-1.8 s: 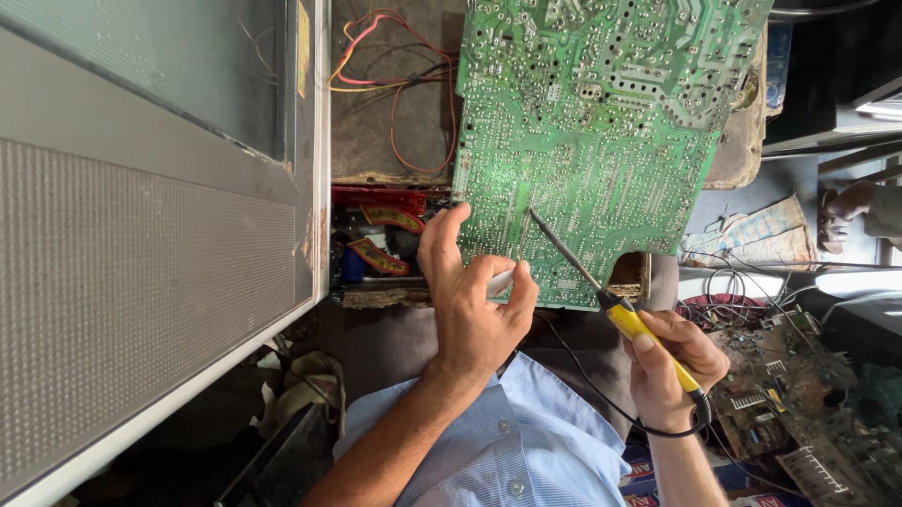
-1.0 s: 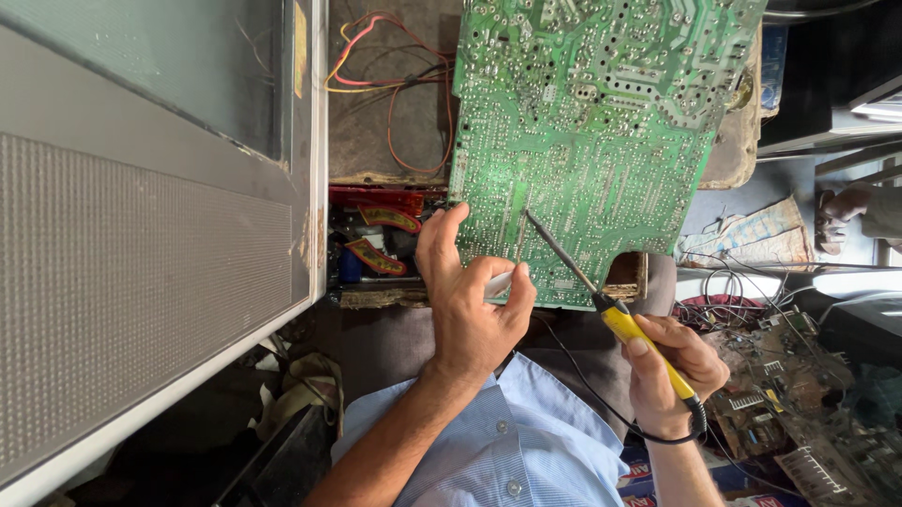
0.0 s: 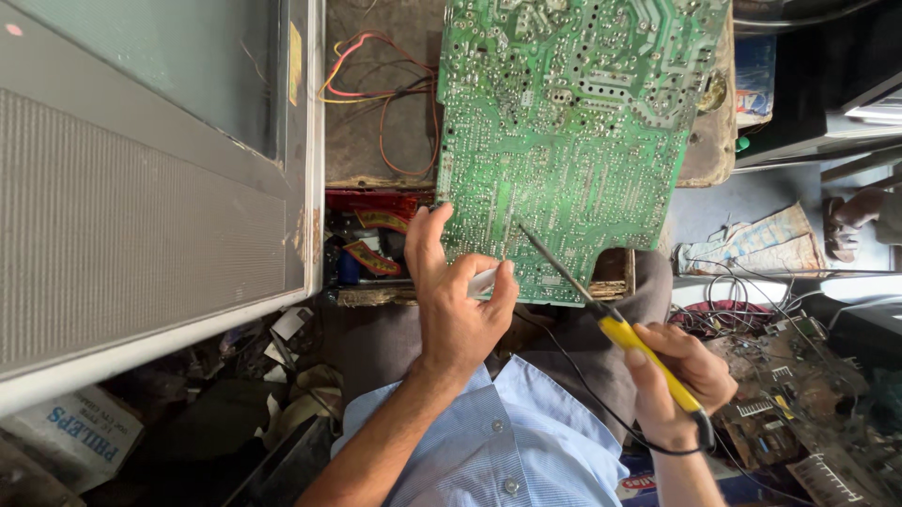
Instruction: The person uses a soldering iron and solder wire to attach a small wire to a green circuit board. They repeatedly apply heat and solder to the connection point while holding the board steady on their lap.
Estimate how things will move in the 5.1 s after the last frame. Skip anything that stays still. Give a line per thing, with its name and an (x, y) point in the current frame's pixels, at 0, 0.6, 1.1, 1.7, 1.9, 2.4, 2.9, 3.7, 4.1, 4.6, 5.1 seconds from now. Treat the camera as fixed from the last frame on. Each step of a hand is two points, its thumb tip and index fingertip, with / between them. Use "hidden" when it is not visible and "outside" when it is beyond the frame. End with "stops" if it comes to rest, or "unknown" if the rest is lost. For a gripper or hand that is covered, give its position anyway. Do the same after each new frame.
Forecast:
yellow soldering iron: (615, 328) (714, 348) (844, 336) (819, 335) (832, 332) (896, 169) (877, 146) (871, 149) outside (716, 333) (635, 340)
small white spool of solder wire: (482, 282) (620, 224) (772, 160) (713, 149) (694, 146) (645, 137) (576, 144) (551, 151) (542, 165) (489, 273) (483, 281)
large green circuit board: (567, 124) (580, 96) (580, 96) (580, 96) (580, 96) (580, 96) (580, 96) (580, 96) (580, 96) (585, 113) (578, 123)
left hand: (507, 266)/(490, 268) (276, 447)/(264, 450) (789, 151)/(782, 150) (775, 83)/(764, 80) (801, 71)/(788, 79) (678, 131)/(666, 129) (609, 138)/(594, 136) (586, 142)/(569, 142) (576, 158)/(559, 157) (522, 255)/(505, 254) (513, 266)/(494, 270)
right hand: (640, 346)/(648, 330) (746, 367)/(745, 353) (866, 361)/(880, 357) (833, 362)/(847, 359) (848, 354)/(859, 351) outside (896, 160)/(900, 150) (896, 162)/(901, 152) outside (744, 352)/(754, 337) (646, 354)/(662, 339)

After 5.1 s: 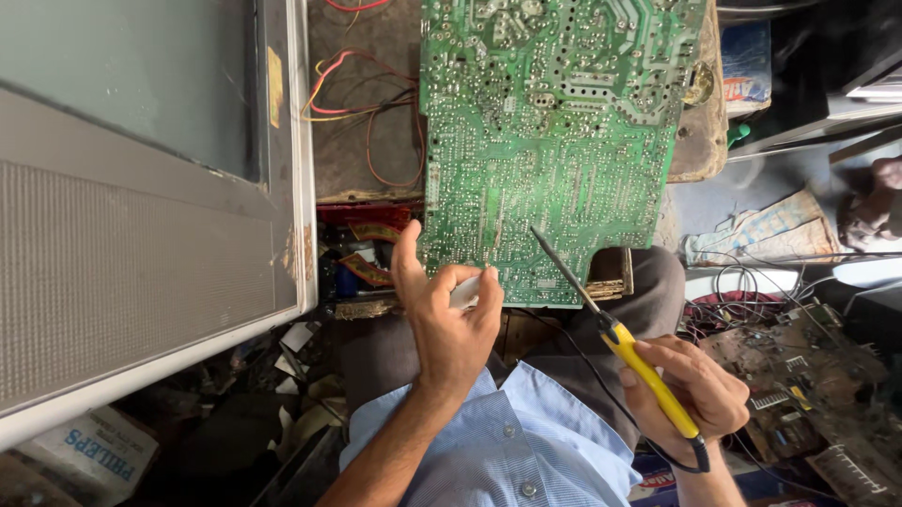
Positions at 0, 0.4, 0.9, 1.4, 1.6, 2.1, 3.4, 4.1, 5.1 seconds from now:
yellow soldering iron: (620, 341) (633, 341) (643, 347) (625, 349) (620, 342) (605, 334) (609, 318) stops
small white spool of solder wire: (465, 292) (444, 300) (480, 304) (472, 294) (473, 282) (476, 282) (480, 296) (480, 301) (469, 292)
left hand: (494, 275)/(475, 280) (477, 280)/(471, 284) (513, 316)/(494, 271) (499, 294)/(489, 270) (498, 277)/(489, 258) (505, 272)/(491, 255) (509, 286)/(491, 265) (508, 285)/(495, 278) (495, 279)/(480, 279)
right hand: (633, 355)/(647, 339) (643, 358)/(663, 341) (655, 368)/(673, 349) (636, 363)/(652, 345) (634, 359)/(645, 342) (618, 353)/(629, 334) (629, 333)/(636, 315) (621, 337)/(628, 319) (626, 336)/(628, 320)

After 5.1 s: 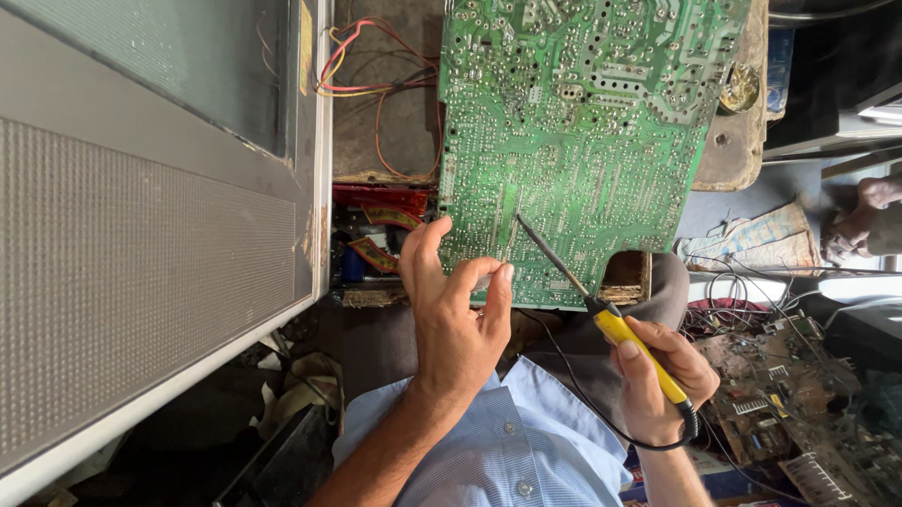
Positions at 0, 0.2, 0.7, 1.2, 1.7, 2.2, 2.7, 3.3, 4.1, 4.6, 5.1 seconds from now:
yellow soldering iron: (609, 323) (606, 318) (652, 368) (690, 308) (707, 382) (650, 389) (623, 373) (601, 357) (607, 346) (613, 337) (627, 374)
small white spool of solder wire: (481, 284) hidden hidden hidden hidden (476, 335) (496, 323) stops
left hand: (509, 272)/(493, 271) (511, 271)/(495, 269) (414, 333)/(401, 324) (224, 485)/(215, 489) (470, 335)/(473, 335) (496, 304)/(499, 324) (500, 287)/(504, 305) (499, 281)/(501, 304) (502, 280)/(506, 301) (505, 279)/(508, 299) (504, 287)/(509, 304)
right hand: (630, 338)/(631, 322) (629, 334)/(629, 320) (674, 388)/(679, 366) (724, 349)/(736, 324) (722, 417)/(731, 395) (656, 411)/(671, 392) (634, 385)/(648, 376) (608, 372)/(625, 357) (623, 362)/(632, 346) (633, 353)/(633, 341) (643, 388)/(654, 374)

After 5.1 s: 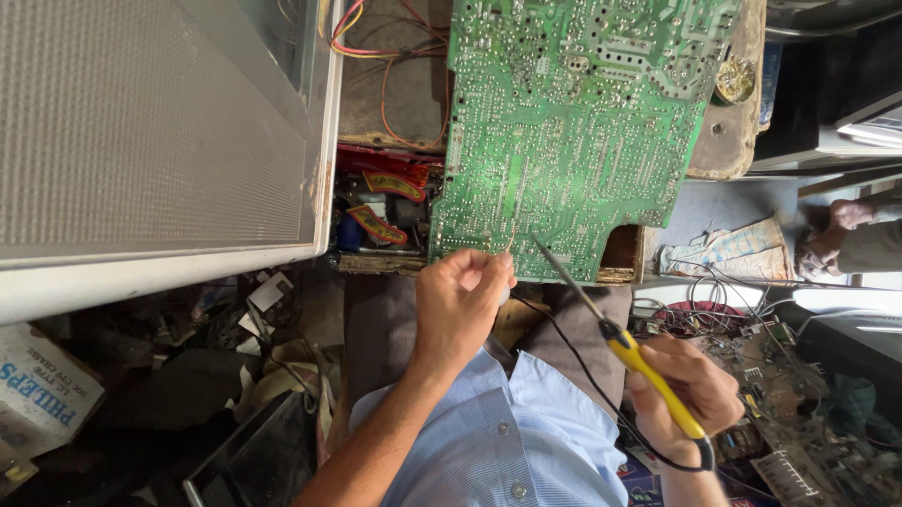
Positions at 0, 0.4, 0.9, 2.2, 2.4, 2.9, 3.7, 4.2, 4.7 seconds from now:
yellow soldering iron: (624, 348) (633, 325) (609, 309) (617, 300) (619, 296) stops
small white spool of solder wire: (502, 292) (507, 281) (512, 275) (515, 275) (514, 277) (485, 254) hidden hidden hidden
left hand: (507, 256)/(510, 275) (511, 243)/(516, 262) (512, 235)/(518, 258) (513, 235)/(519, 257) (518, 236)/(520, 255) (516, 240)/(503, 240) (519, 239)/(504, 234) stops
right hand: (639, 361)/(650, 349) (646, 342)/(661, 329) (621, 323)/(638, 314) (637, 310)/(642, 301) (640, 309)/(646, 295) (640, 310)/(646, 295) (640, 308)/(640, 295) stops

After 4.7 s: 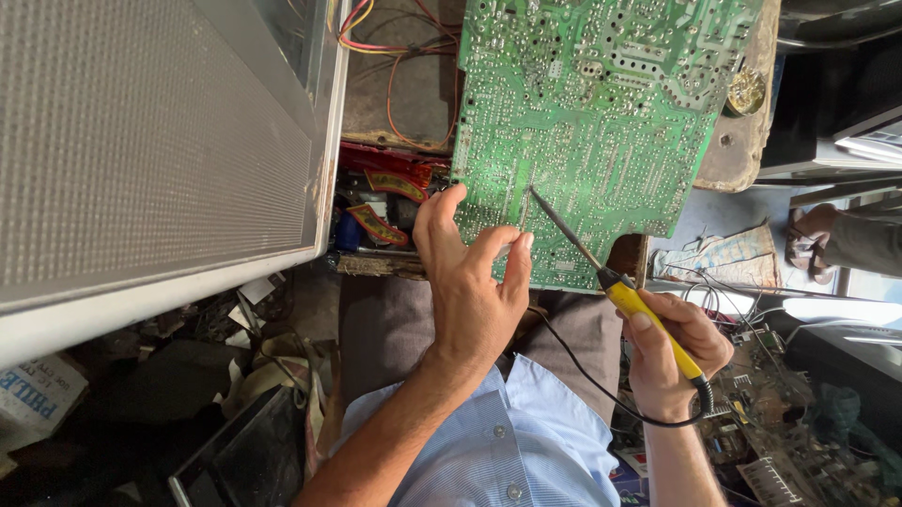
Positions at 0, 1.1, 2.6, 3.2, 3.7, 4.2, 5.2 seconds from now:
yellow soldering iron: (623, 294) (627, 294) (616, 293) outside outside outside (666, 308)
large green circuit board: (593, 103) (594, 104) (583, 101) (587, 75) stops
left hand: (528, 239)/(512, 234) (530, 240)/(514, 235) (528, 237)/(511, 235) (473, 197)/(463, 198) (483, 142)/(472, 144) (451, 180)/(443, 184) (506, 225)/(510, 243)
right hand: (642, 310)/(643, 297) (650, 304)/(648, 294) (635, 313)/(647, 299) outside outside outside (670, 327)/(693, 309)

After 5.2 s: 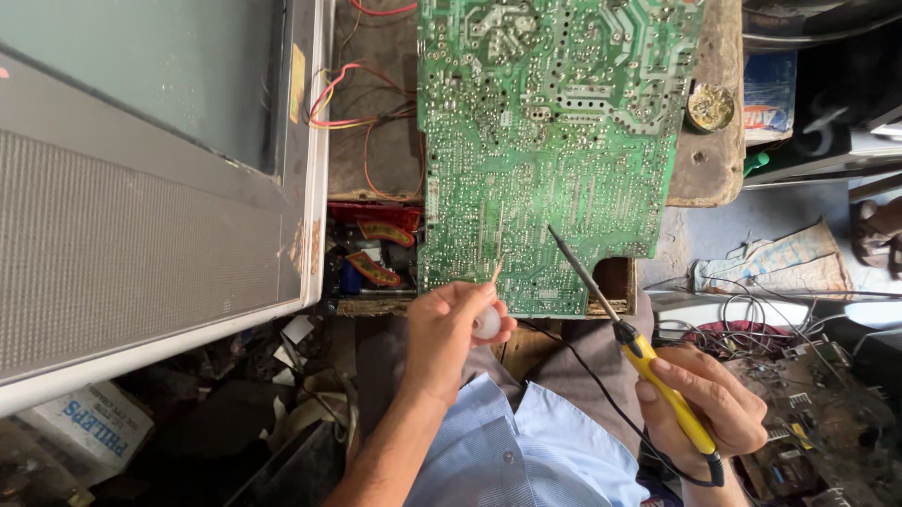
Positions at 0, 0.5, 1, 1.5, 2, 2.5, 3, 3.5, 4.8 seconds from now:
yellow soldering iron: (638, 353) (614, 347) (595, 332) (585, 320) (602, 311) (602, 307) (662, 394) (747, 394) (611, 360)
small white spool of solder wire: (486, 323) (488, 302) (492, 294) (495, 294) (498, 294) (504, 290) (469, 322) (434, 354) (512, 295)
left hand: (487, 286)/(493, 301) (483, 266)/(495, 278) (487, 257)/(501, 270) (489, 256)/(502, 270) (491, 259)/(505, 272) (497, 269)/(504, 275) (286, 449)/(293, 444) (454, 348)/(445, 351) (524, 258)/(523, 275)
right hand: (645, 371)/(663, 355) (622, 362)/(641, 345) (604, 350)/(620, 333) (595, 337)/(607, 319) (622, 323)/(624, 311) (623, 325)/(625, 314) (685, 406)/(684, 387) (772, 421)/(778, 395) (618, 382)/(636, 365)

